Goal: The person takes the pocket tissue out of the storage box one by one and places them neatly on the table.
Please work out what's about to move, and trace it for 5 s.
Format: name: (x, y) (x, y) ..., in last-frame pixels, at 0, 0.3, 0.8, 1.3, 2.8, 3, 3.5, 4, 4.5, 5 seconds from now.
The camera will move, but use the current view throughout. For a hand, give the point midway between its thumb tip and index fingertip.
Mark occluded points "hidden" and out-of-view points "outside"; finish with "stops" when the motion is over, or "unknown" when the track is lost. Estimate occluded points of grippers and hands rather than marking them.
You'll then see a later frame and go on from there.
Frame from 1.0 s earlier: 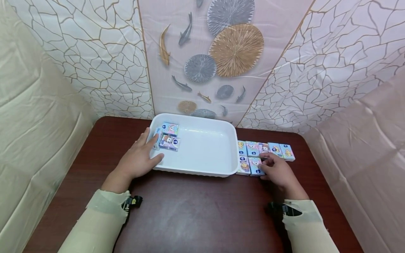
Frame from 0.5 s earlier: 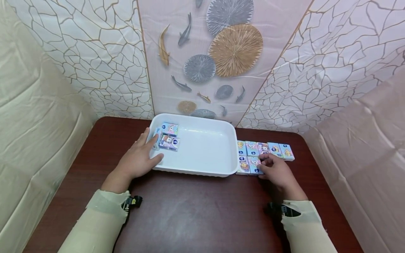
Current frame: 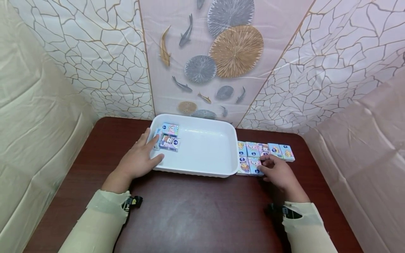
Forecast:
right hand: (262, 162) (262, 161) (251, 154) (230, 148) (180, 138) (178, 136) (176, 140) (174, 141) (172, 144) (176, 143)

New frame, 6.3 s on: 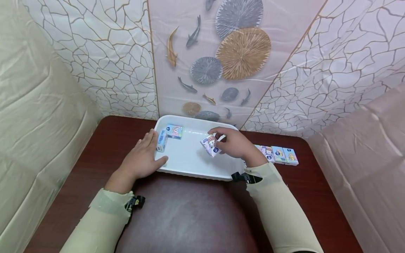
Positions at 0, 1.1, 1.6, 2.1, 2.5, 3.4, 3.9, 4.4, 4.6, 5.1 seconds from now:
purple cartoon tissue pack: (211, 145) (248, 159) (260, 159) (266, 162) (275, 164) (275, 170) stops
right hand: (215, 139) (253, 150) (266, 151) (271, 153) (278, 156) (280, 163) (278, 163) (279, 162) (283, 158) (260, 148)

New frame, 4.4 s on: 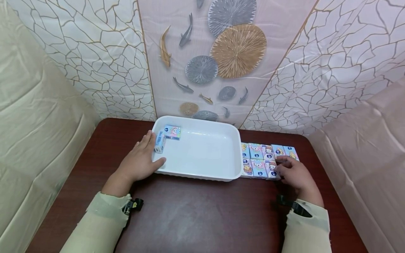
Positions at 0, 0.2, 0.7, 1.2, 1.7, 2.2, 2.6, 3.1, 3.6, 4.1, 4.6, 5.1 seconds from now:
blue tissue pack: (160, 142) (160, 142) (160, 142) (160, 142) (160, 142) (160, 142) (160, 142) (159, 143) (157, 148) (157, 150) (158, 150) (166, 149)
right hand: (279, 161) (283, 157) (259, 147) (219, 142) (188, 143) (170, 135) (168, 134) (163, 139) (161, 142) (161, 145) (160, 148) (170, 142)

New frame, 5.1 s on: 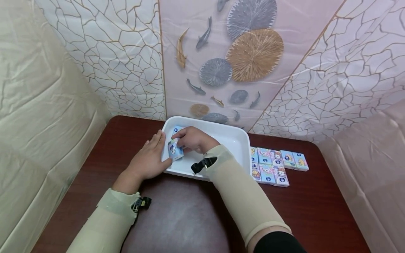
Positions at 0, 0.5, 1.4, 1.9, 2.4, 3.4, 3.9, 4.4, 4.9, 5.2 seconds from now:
blue tissue pack: (175, 150) (200, 139) (256, 154) (289, 168) (297, 176) stops
right hand: (179, 143) (204, 131) (262, 146) (294, 158) (305, 166) (304, 171) (303, 168) (284, 153) (245, 144) (228, 141)

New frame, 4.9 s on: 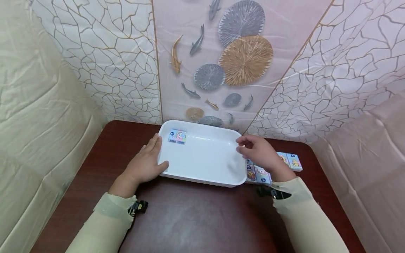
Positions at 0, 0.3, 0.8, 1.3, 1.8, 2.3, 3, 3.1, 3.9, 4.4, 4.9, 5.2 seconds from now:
pastel rainbow tissue pack: (178, 136) (178, 136) (178, 136) (178, 136) (177, 135) (178, 137) (189, 144) (192, 141) (223, 143) (246, 151) (282, 162) (297, 171)
right hand: (240, 145) (223, 143) (205, 136) (193, 128) (183, 131) (180, 133) (191, 141) (194, 139) (226, 139) (249, 145) (285, 155) (302, 163)

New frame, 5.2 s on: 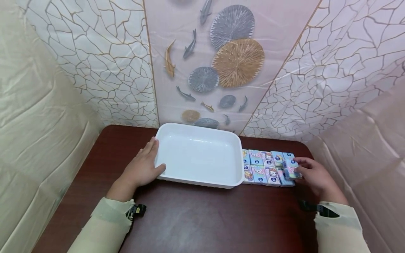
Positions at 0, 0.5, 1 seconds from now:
pastel rainbow tissue pack: (293, 169) (300, 174) (298, 176)
right hand: (298, 162) (306, 168) (302, 169)

